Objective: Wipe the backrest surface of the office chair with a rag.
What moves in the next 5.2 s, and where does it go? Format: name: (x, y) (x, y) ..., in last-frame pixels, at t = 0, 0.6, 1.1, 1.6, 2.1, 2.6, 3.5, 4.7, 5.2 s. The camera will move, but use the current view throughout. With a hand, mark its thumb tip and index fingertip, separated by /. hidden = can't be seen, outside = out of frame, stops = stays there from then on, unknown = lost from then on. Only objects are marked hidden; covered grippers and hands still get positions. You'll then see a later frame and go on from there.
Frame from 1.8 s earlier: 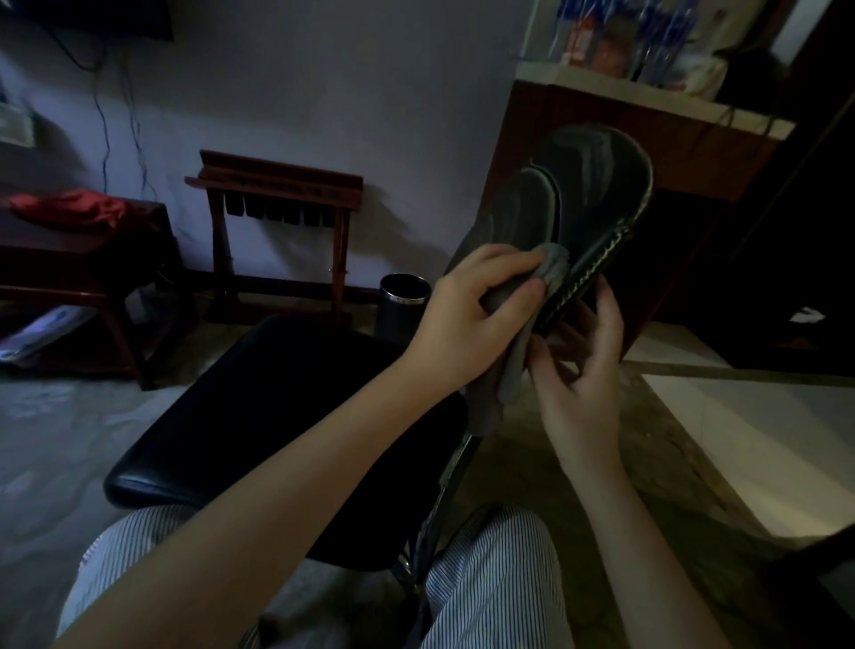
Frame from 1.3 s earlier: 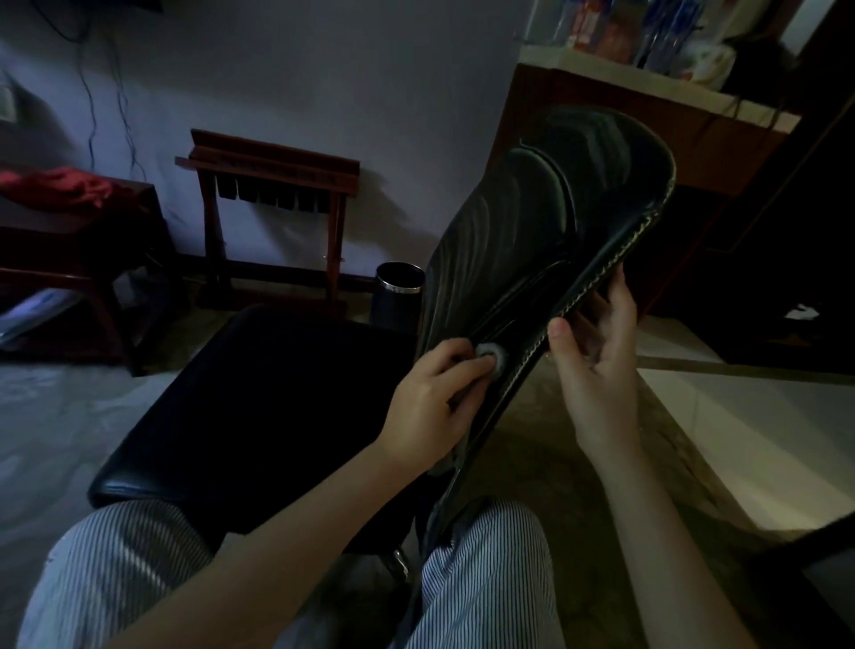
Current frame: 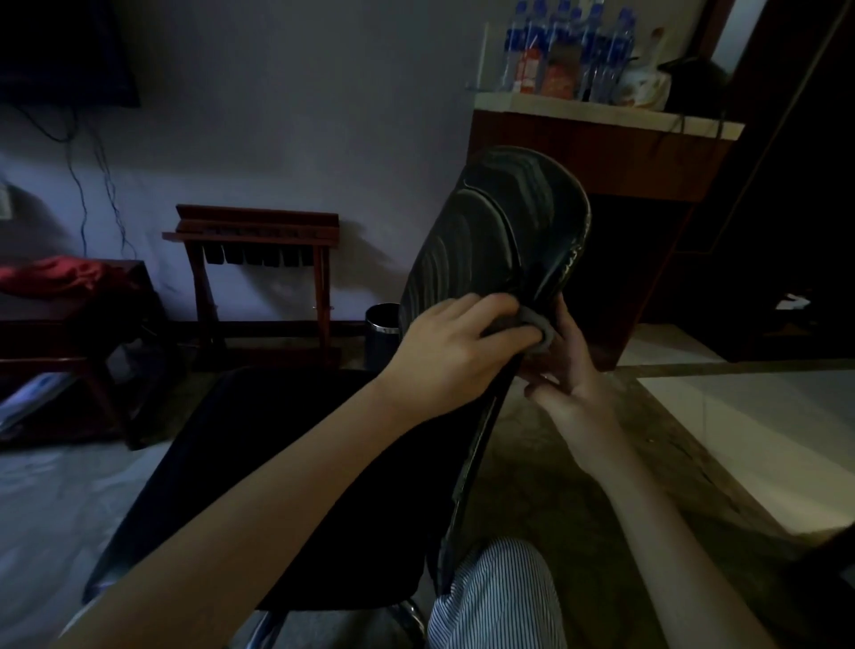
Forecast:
gray rag: (529, 325) (494, 423) (493, 420) (493, 403) (470, 491) (468, 486) (408, 596) (406, 613) (416, 609)
black leather office chair: (421, 422) (419, 397) (425, 390) (413, 384) (415, 409) (416, 409) (370, 456) (373, 455) (375, 467)
left hand: (515, 341)/(533, 323) (483, 434)/(495, 419) (486, 428)/(497, 419) (482, 417)/(497, 405) (453, 502)/(471, 496) (452, 500)/(471, 486) (377, 545)/(360, 520) (373, 578)/(359, 552) (380, 584)/(365, 558)
right hand: (523, 382)/(545, 295) (501, 448)/(507, 382) (501, 453)/(502, 388) (506, 462)/(509, 404) (489, 491)/(486, 434) (482, 506)/(478, 447) (424, 528)/(390, 505) (410, 529)/(384, 510) (385, 540)/(388, 524)

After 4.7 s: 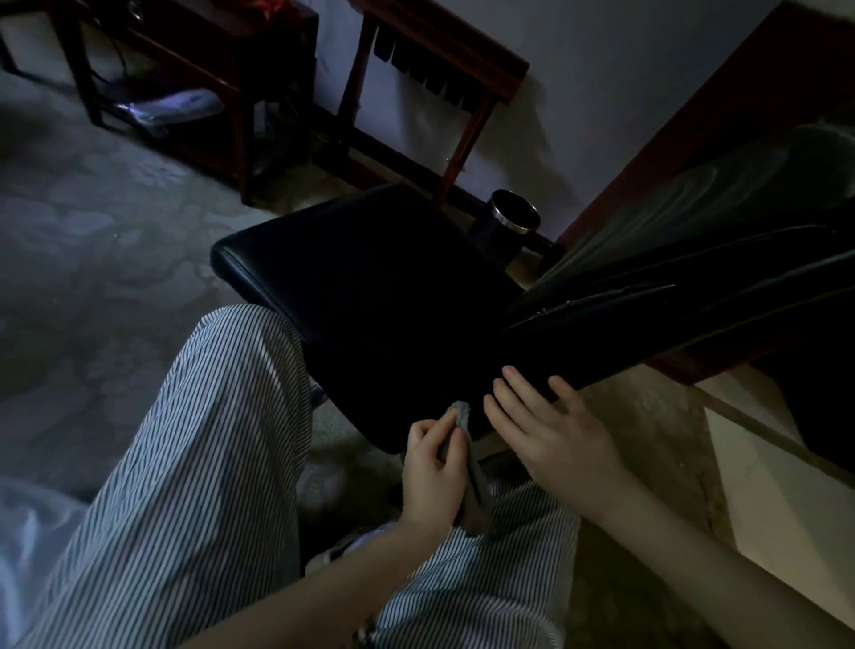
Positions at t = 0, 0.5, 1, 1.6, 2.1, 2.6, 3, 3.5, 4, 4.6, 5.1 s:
gray rag: (472, 471) (482, 474) (456, 481) (443, 476) (448, 483) (418, 510) (416, 514) (433, 487) (414, 512) (431, 483) (460, 448)
black leather office chair: (521, 328) (513, 340) (509, 338) (502, 343) (497, 343) (495, 347) (499, 347) (492, 342) (488, 344) (498, 343) (533, 329)
left hand: (457, 428)/(449, 400) (459, 436)/(452, 407) (437, 447)/(429, 422) (426, 447)/(425, 422) (428, 450)/(423, 426) (402, 468)/(408, 459) (402, 477)/(407, 474) (423, 460)/(422, 439) (405, 476)/(413, 473) (425, 443)/(433, 440) (453, 411)/(466, 408)
right hand: (524, 413)/(503, 381) (496, 408)/(492, 395) (496, 417)/(484, 403) (495, 423)/(486, 404) (487, 432)/(481, 413) (485, 431)/(478, 418) (482, 451)/(466, 429) (458, 430)/(455, 428) (456, 431)/(455, 434) (469, 442)/(457, 431) (520, 458)/(507, 437)

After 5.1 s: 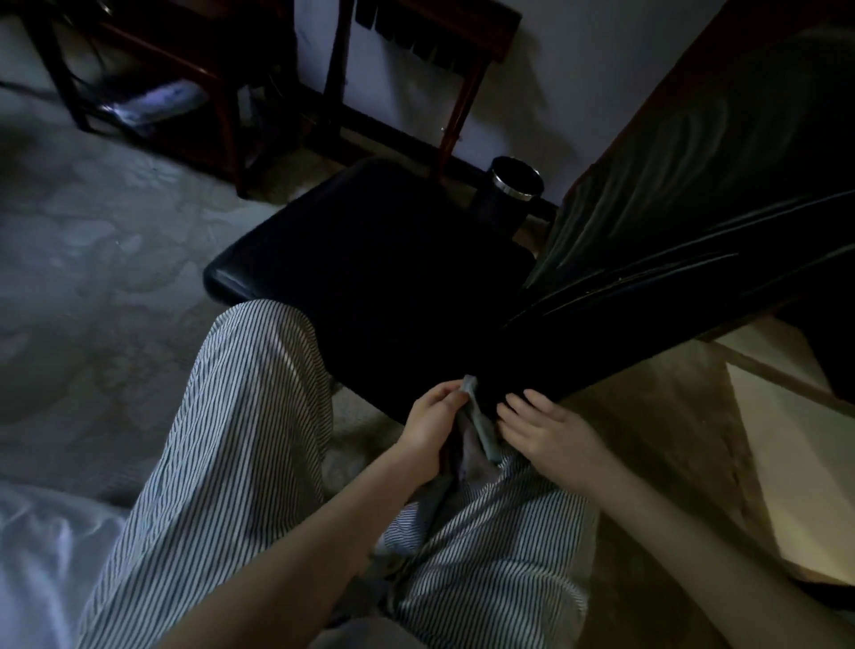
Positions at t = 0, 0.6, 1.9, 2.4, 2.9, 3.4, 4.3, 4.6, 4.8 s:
gray rag: (474, 428) (591, 276) (761, 191) (654, 211) (678, 237) (612, 229) (618, 234) (562, 285) (560, 310)
black leather office chair: (541, 301) (628, 248) (683, 237) (672, 249) (640, 240) (626, 234) (618, 245) (602, 238) (592, 223)
left hand: (464, 392)/(477, 388) (607, 219)/(607, 208) (794, 168)/(825, 134) (685, 171)/(681, 156) (708, 199)/(725, 175) (629, 200)/(632, 185) (638, 187)/(641, 173) (580, 243)/(578, 234) (575, 253)/(575, 242)
right hand: (537, 433)/(521, 413) (697, 320)/(702, 267) outside/(843, 190) outside/(848, 182) (818, 260)/(793, 191) (765, 240)/(732, 214) (766, 235)/(738, 200) (689, 354)/(646, 238) (616, 317)/(574, 250)

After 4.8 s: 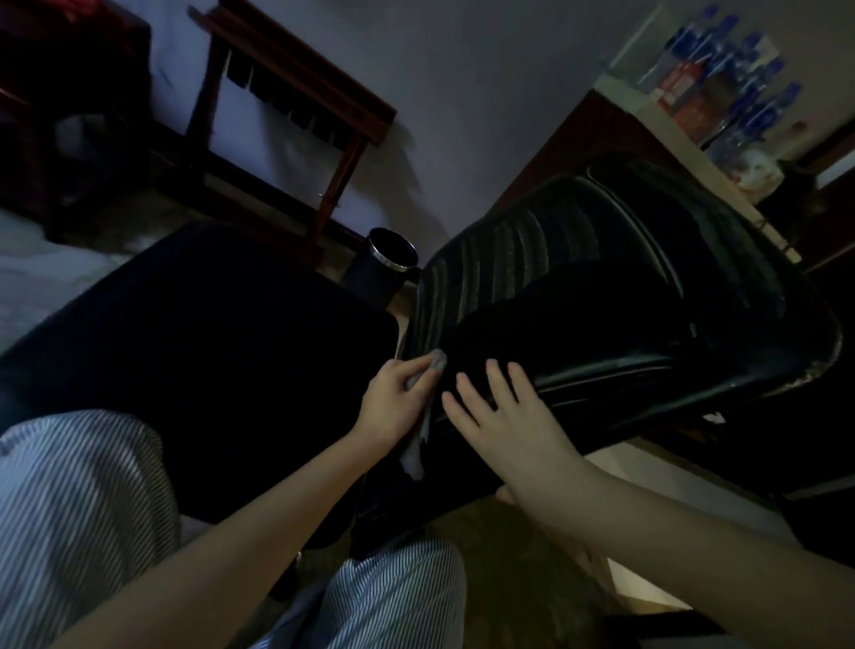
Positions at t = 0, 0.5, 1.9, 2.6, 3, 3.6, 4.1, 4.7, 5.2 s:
gray rag: (422, 422) (450, 339) (390, 403) (405, 390) (400, 393) (375, 473) (402, 384) (383, 453) (374, 443)
black leather office chair: (448, 348) (449, 354) (422, 364) (413, 352) (411, 357) (394, 361) (408, 358) (402, 361) (415, 361)
left hand: (435, 366)/(436, 352) (456, 317)/(461, 303) (393, 384)/(406, 383) (403, 382)/(408, 365) (398, 376)/(399, 373) (376, 440)/(395, 433) (399, 362)/(406, 364) (381, 432)/(389, 435) (377, 410)/(388, 409)
right hand: (471, 440)/(431, 374) (498, 448)/(466, 389) (490, 439)/(471, 395) (456, 510)/(406, 428) (423, 465)/(407, 432) (406, 458)/(394, 432) (403, 462)/(394, 430) (404, 463)/(396, 435) (425, 494)/(363, 424)

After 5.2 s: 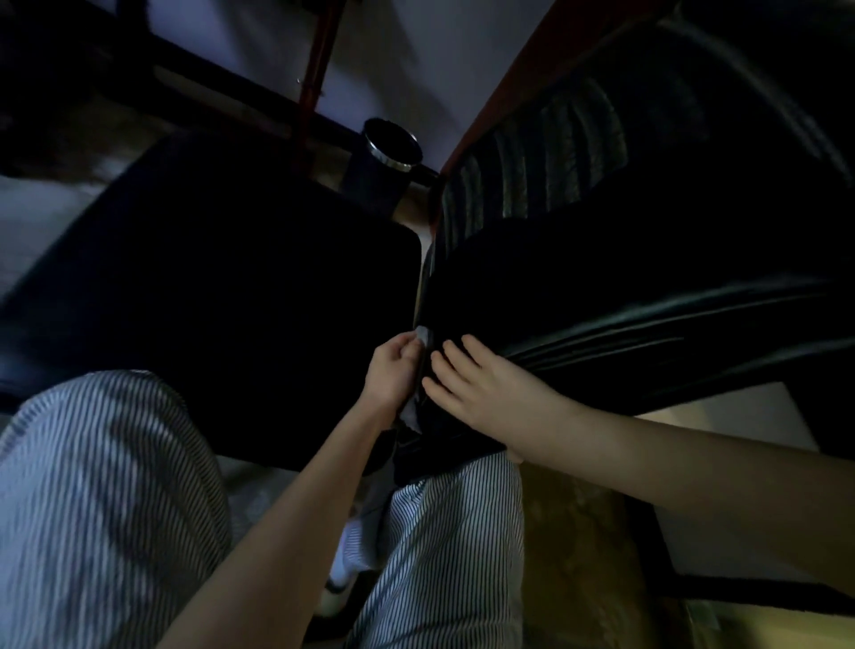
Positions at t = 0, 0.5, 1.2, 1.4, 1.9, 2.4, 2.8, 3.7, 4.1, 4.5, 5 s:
gray rag: (417, 375) (563, 262) (610, 317) (606, 317) (748, 308) (840, 121) outside outside outside outside outside
black leather office chair: (461, 288) (511, 302) (577, 328) (549, 332) (623, 401) (722, 356) (734, 342) (731, 337) (751, 320) (822, 321) (849, 324)
left hand: (416, 341)/(426, 338) (576, 245)/(575, 218) (607, 341)/(607, 295) (621, 316)/(615, 271) outside outside outside outside outside outside outside
right hand: (485, 428)/(413, 365) (567, 429)/(571, 345) (753, 395)/(755, 334) (743, 400)/(732, 334) (849, 469)/(829, 385) outside outside outside outside outside outside

